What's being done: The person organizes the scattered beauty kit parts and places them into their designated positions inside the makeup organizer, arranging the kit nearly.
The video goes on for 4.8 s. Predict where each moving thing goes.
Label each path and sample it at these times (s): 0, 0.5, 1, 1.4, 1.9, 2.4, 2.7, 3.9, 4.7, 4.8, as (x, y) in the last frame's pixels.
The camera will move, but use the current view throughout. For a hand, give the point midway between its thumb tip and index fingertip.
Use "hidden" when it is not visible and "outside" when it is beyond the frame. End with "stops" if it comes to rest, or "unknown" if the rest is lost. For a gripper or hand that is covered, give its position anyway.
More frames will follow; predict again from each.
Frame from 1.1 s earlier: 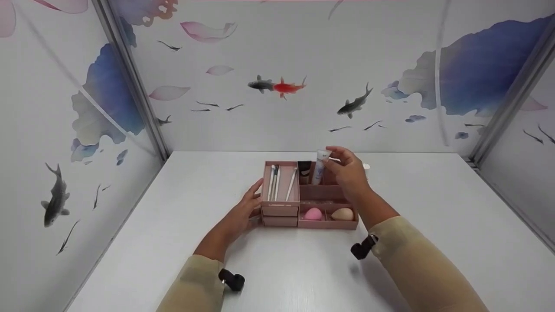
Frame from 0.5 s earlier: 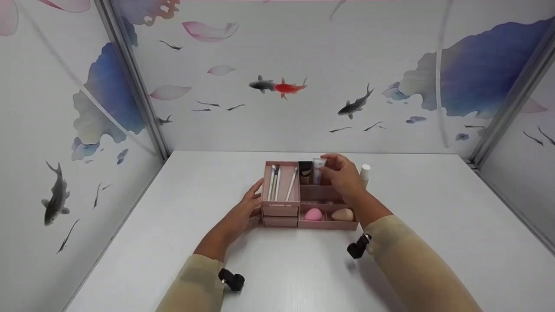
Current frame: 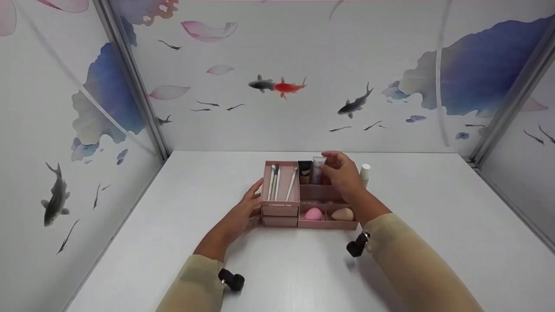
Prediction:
beige foundation bottle with white cap: (364, 179) (364, 179) (364, 179) (364, 179) (364, 179) (362, 182) (362, 182) (366, 169) (351, 170) (349, 169)
right hand: (324, 161) (339, 158) (357, 159) (368, 158) (378, 162) (369, 170) (365, 173) (370, 159) (354, 159) (352, 159)

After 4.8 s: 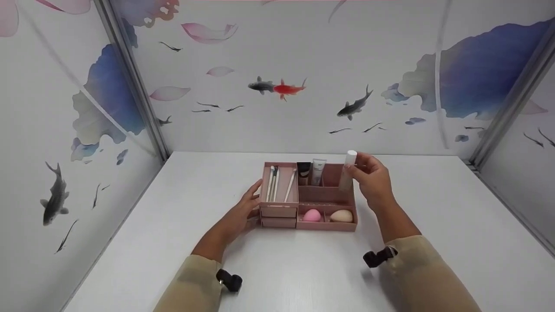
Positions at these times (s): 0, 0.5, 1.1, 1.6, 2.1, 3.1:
beige foundation bottle with white cap: (347, 171) (342, 166) (337, 170) (337, 177) stops
right hand: (351, 160) (347, 158) (342, 161) (341, 168) (340, 173) (346, 168)

